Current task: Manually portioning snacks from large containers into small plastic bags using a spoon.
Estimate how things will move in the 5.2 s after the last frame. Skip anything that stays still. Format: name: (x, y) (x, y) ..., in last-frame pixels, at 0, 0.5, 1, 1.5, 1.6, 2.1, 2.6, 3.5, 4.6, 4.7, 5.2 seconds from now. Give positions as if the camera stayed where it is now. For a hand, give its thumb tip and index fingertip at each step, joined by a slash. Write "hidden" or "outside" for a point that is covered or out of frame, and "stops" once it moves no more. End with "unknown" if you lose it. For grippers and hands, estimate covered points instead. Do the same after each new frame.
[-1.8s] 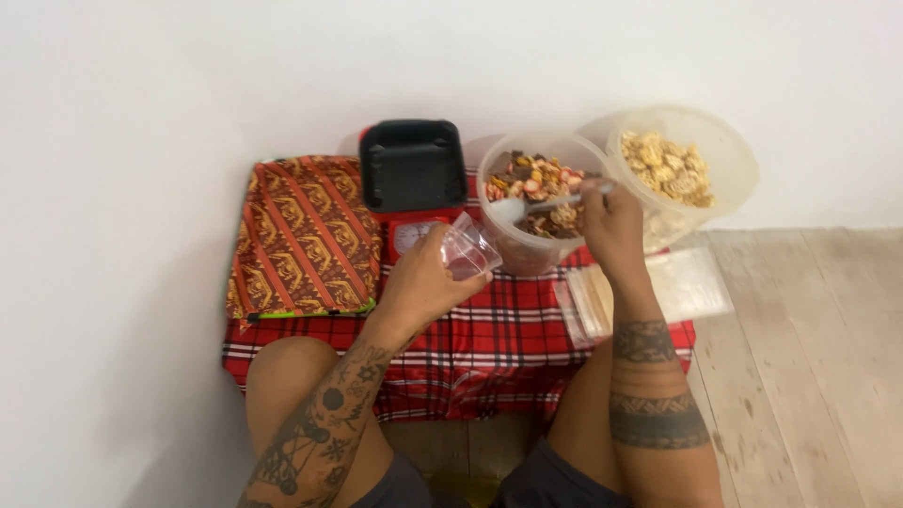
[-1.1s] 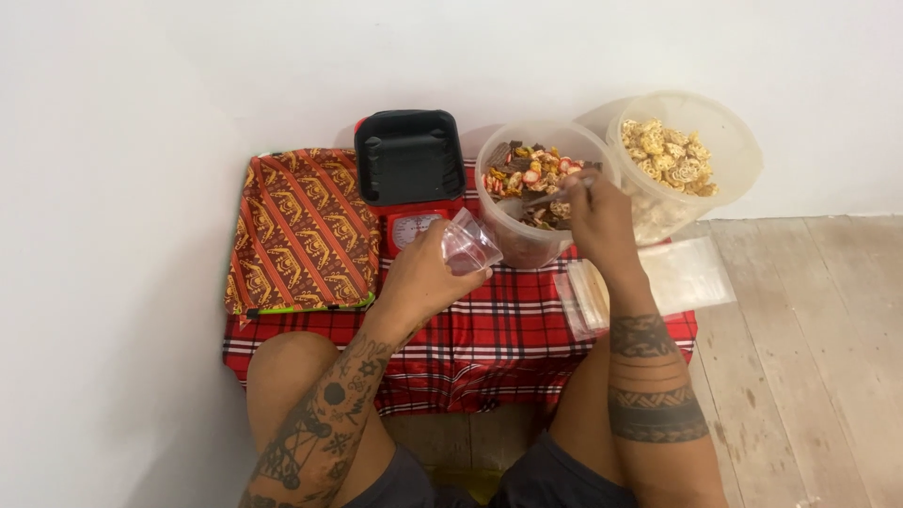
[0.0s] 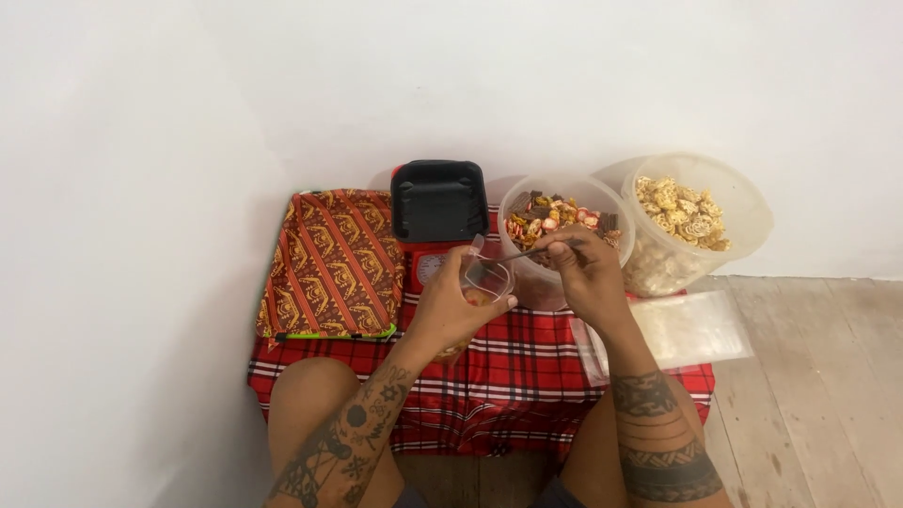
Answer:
small clear zip bag of mixed snacks: (477, 292) (484, 294) (487, 311) (494, 309) (492, 311) (482, 310) (486, 318) (480, 305) stops
metal spoon: (525, 254) (506, 272) (513, 277) (530, 255) (521, 273) (514, 265) (524, 260) (535, 254) (520, 264) stops
left hand: (513, 306)/(478, 255) (509, 319)/(472, 283) (504, 322)/(474, 278) (522, 329)/(500, 291) (521, 325)/(500, 282) (511, 318)/(486, 265) (505, 305)/(501, 284) (472, 268)/(487, 281) (480, 268)/(498, 273) stops
right hand: (548, 245)/(535, 248) (518, 270)/(510, 272) (525, 271)/(517, 272) (556, 247)/(545, 250) (537, 259)/(529, 263) (539, 245)/(520, 256) (543, 237)/(528, 251) (586, 233)/(566, 237) (558, 244)/(551, 249) (538, 257)/(532, 257) (546, 251)/(536, 253)

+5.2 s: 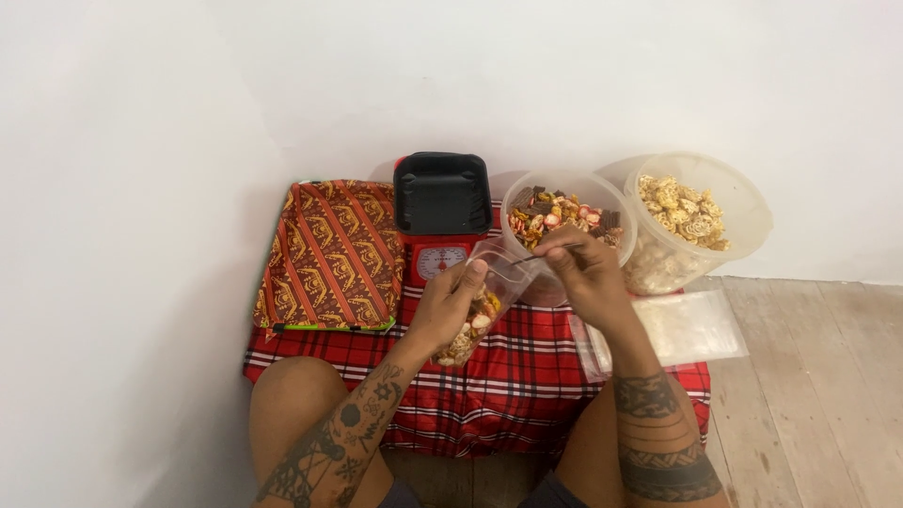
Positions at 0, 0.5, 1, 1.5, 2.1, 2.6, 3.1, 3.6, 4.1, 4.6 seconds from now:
small clear zip bag of mixed snacks: (484, 302) (477, 298) (480, 298) (479, 298) (480, 302) (482, 303) (483, 306) (481, 300) (472, 292) (467, 289)
metal spoon: (523, 261) (542, 241) (548, 241) (545, 241) (536, 250) (532, 254) (524, 264) (544, 248) (605, 229) (581, 241)
left hand: (482, 262)/(498, 275) (471, 259)/(490, 272) (475, 258)/(493, 281) (475, 260)/(495, 284) (474, 261)/(496, 288) (474, 264)/(498, 275) (480, 261)/(497, 291) (479, 259)/(498, 276) (460, 252)/(480, 266) (454, 249)/(473, 259)
right hand: (549, 247)/(538, 249) (596, 223)/(575, 221) (640, 217)/(589, 218) (645, 220)/(596, 225) (616, 219)/(560, 229) (619, 212)/(562, 221) (586, 220)/(547, 232) (587, 227)/(574, 227) (645, 210)/(636, 212) (605, 224)/(604, 218)

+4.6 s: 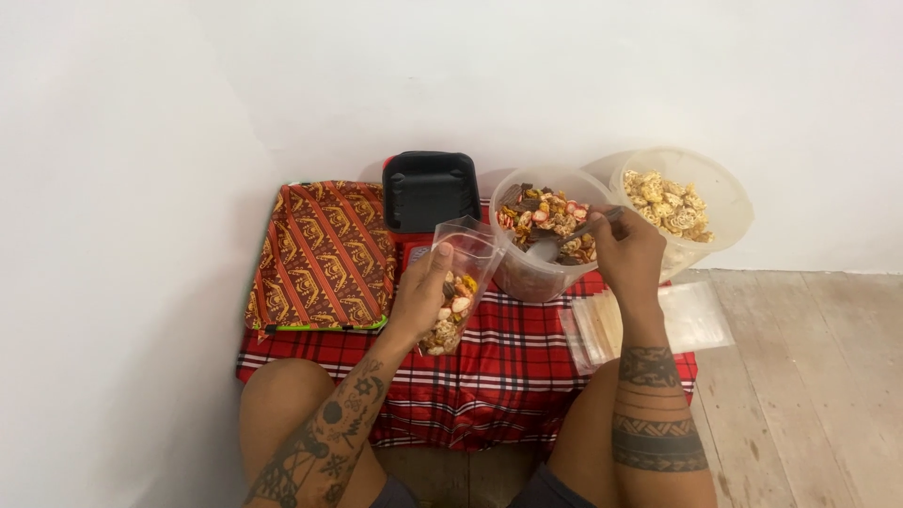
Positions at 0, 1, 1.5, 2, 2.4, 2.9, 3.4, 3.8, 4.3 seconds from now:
small clear zip bag of mixed snacks: (459, 286) (455, 287) (467, 319) (468, 310) (473, 303) (467, 295) (440, 263) (437, 277) (436, 293)
metal spoon: (570, 237) (579, 225) (578, 221) (522, 256) (525, 259) (556, 227) (556, 250) (565, 260) (565, 260)
left hand: (444, 246)/(464, 257) (442, 247)/(462, 260) (474, 256)/(493, 306) (464, 246)/(482, 281) (468, 260)/(495, 278) (494, 314)/(478, 281) (468, 282)/(440, 247) (467, 291)/(440, 256) (461, 304)/(443, 269)
right hand: (593, 219)/(592, 213) (620, 214)/(607, 215) (631, 204)/(613, 206) (557, 233)/(542, 238) (552, 241)/(536, 247) (619, 206)/(594, 214) (566, 262)/(556, 247) (554, 298)/(577, 226) (530, 281)/(548, 245)

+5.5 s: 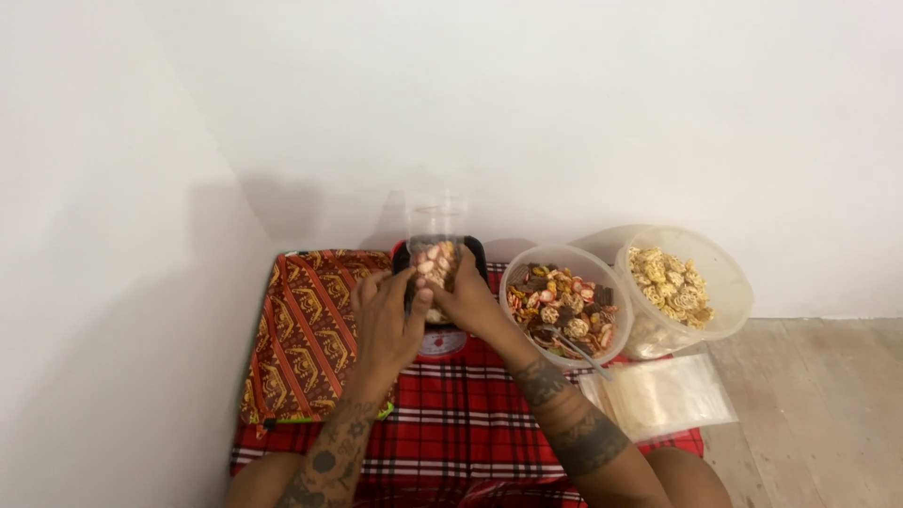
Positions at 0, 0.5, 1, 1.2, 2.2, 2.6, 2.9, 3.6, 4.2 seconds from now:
small clear zip bag of mixed snacks: (436, 254) (430, 270) (430, 270) (430, 270) (430, 270) (430, 270) (430, 270) (434, 264) (454, 256)
left hand: (428, 294)/(415, 272) (404, 321)/(393, 299) (375, 398)/(376, 368) (409, 422)/(410, 392) (422, 448)/(412, 406) (416, 443)/(417, 404) (443, 433)/(430, 440) (420, 290)/(405, 272) (440, 307)/(411, 275)
right hand: (412, 284)/(451, 245) (493, 376)/(505, 379) (571, 428)/(568, 430) (575, 433)/(574, 434) (551, 429)/(551, 423) (558, 428)/(554, 421) (550, 433)/(549, 439) (458, 314)/(470, 274) (458, 308)/(466, 273)

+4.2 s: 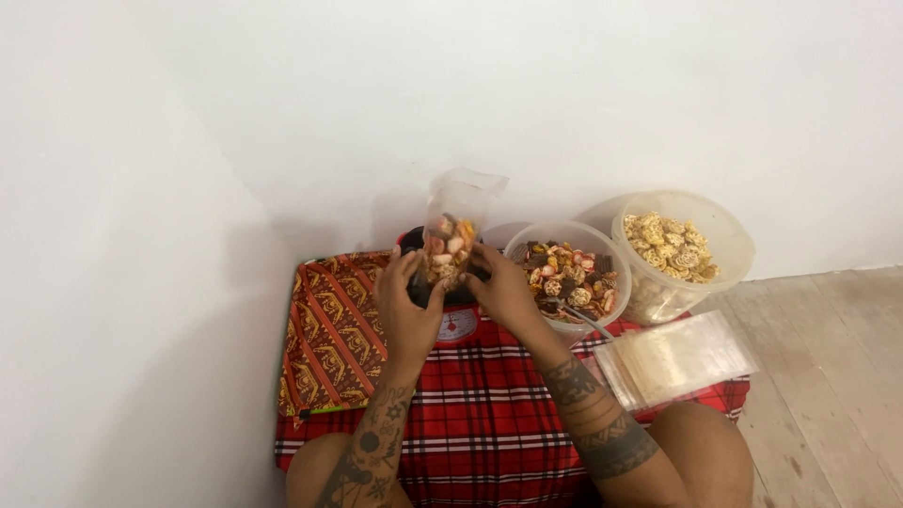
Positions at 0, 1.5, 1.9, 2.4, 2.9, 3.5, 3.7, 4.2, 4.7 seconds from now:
small clear zip bag of mixed snacks: (453, 233) (430, 291) (434, 292) (441, 297) (479, 323) (485, 331) (488, 335) (492, 348) (480, 360)
metal spoon: hidden (572, 287) (595, 270) (586, 267) (611, 256) (539, 292) (538, 300) (530, 303) (522, 316)
left hand: (444, 280)/(413, 254) (469, 328)/(433, 289) (478, 330)/(439, 287) (482, 332)/(446, 291) (497, 358)/(474, 313) (502, 365)/(485, 317) (503, 361)/(489, 312) (463, 316)/(487, 342) (457, 318)/(477, 358)
right hand: (461, 280)/(467, 249) (580, 278)/(580, 275) (621, 269)/(615, 262) (617, 267)/(611, 262) (659, 255)/(649, 247) (568, 287)/(555, 284) (570, 298)/(557, 290) (560, 288)/(543, 289) (553, 305)/(539, 309)

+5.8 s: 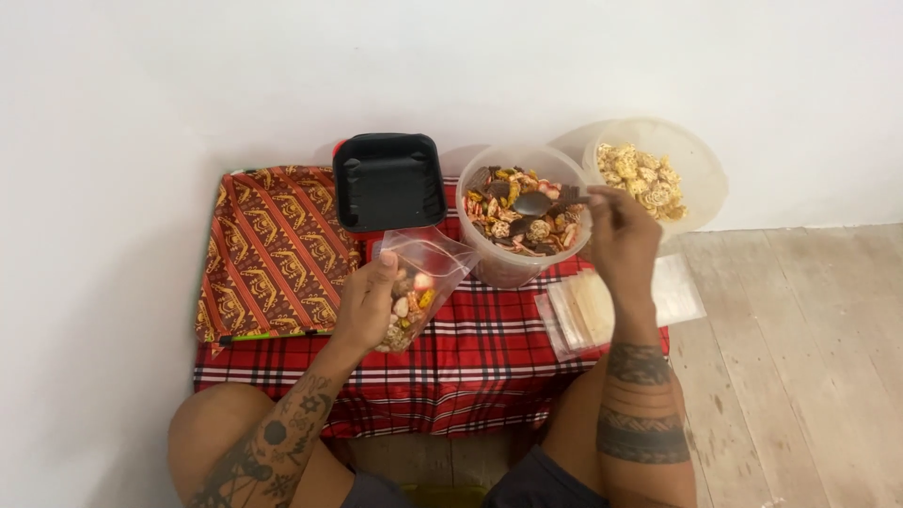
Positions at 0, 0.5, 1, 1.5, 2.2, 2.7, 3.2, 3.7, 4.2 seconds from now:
small clear zip bag of mixed snacks: (413, 289) (432, 286) (451, 286) (447, 284) (443, 288) (439, 286) (424, 277) (376, 315) (384, 320)
metal spoon: (567, 200) (577, 183) (575, 186) (583, 195) (546, 206) (535, 211) (525, 208) (521, 210) (543, 197)
left hand: (395, 247)/(413, 304) (415, 254)/(424, 292) (436, 249)/(442, 291) (433, 247)/(436, 289) (435, 250)/(448, 277) (429, 246)/(436, 281) (407, 232)/(437, 268) (346, 274)/(375, 298) (362, 270)/(395, 300)
right hand: (597, 195)/(590, 188) (597, 192)/(587, 186) (595, 194)/(587, 187) (619, 194)/(607, 193) (576, 204)/(567, 201) (573, 200)/(563, 200) (557, 194)/(549, 198) (540, 200)/(530, 199) (593, 182)/(577, 181)

